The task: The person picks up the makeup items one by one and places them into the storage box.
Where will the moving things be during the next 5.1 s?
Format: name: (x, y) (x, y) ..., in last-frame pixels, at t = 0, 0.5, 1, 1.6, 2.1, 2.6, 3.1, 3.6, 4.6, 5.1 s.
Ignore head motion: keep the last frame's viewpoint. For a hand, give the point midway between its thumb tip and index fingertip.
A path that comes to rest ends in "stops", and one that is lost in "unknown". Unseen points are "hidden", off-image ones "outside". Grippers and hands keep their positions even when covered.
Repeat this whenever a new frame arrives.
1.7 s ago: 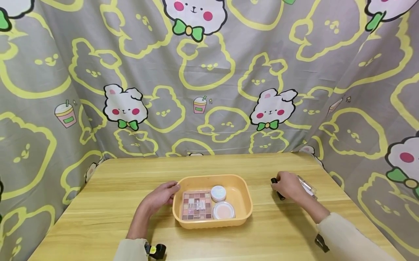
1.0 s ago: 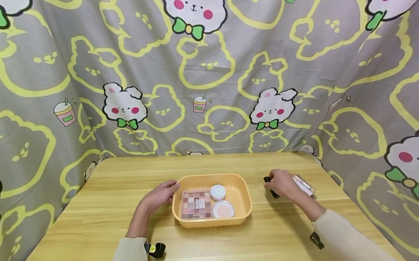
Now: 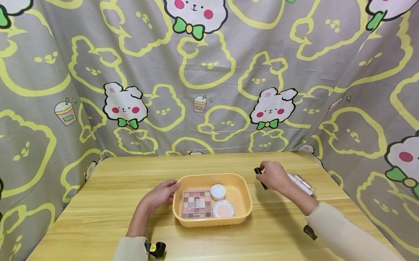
black lipstick tube: (261, 179) (257, 178) (250, 178) (242, 179) (236, 182) (233, 185) (231, 187) (232, 192) stops
right hand: (260, 173) (256, 172) (249, 173) (240, 176) (234, 178) (230, 181) (229, 183) (230, 190) (230, 194) (231, 195)

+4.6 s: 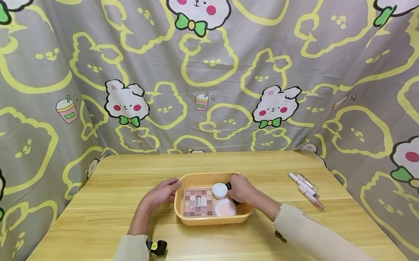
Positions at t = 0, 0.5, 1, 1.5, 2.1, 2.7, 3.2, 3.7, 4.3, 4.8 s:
right hand: (232, 193) (233, 194) (233, 195) (233, 195) (233, 194) (235, 192) (233, 182) (237, 174) (245, 171) (256, 172)

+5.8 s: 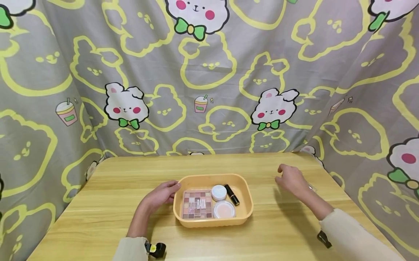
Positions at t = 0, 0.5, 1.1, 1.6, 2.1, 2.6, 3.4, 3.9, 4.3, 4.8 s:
right hand: (280, 177) (295, 181) (305, 190) (305, 191) (304, 192) (303, 192) (303, 194) (305, 198) stops

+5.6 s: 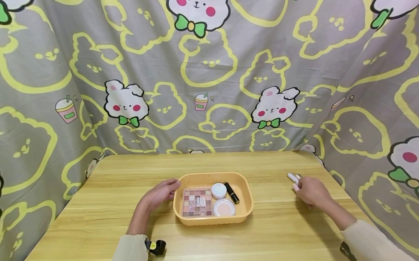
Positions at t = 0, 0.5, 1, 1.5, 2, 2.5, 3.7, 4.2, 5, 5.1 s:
lip gloss tube with pink cap: (303, 196) (301, 196) (299, 196) (293, 193) (287, 191) (284, 188) (272, 183) (269, 180) (257, 178) (256, 178)
right hand: (300, 194) (298, 194) (296, 193) (290, 190) (284, 188) (282, 185) (271, 178) (268, 175) (255, 172) (253, 172)

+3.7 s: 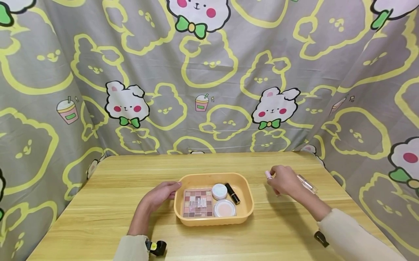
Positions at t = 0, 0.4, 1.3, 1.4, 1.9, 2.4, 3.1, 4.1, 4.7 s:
lip gloss tube with pink cap: (273, 183) (269, 181) (258, 179) (257, 179) (251, 180) (245, 181) (240, 185) (237, 188) (236, 191)
right hand: (272, 179) (268, 176) (256, 173) (254, 173) (248, 175) (242, 177) (237, 183) (235, 188) (235, 190)

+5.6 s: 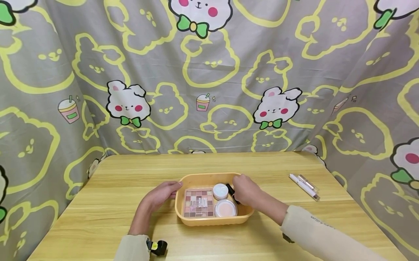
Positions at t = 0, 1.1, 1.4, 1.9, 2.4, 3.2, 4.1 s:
right hand: (239, 193) (236, 194) (236, 194) (236, 194) (236, 190) (240, 173) (257, 168)

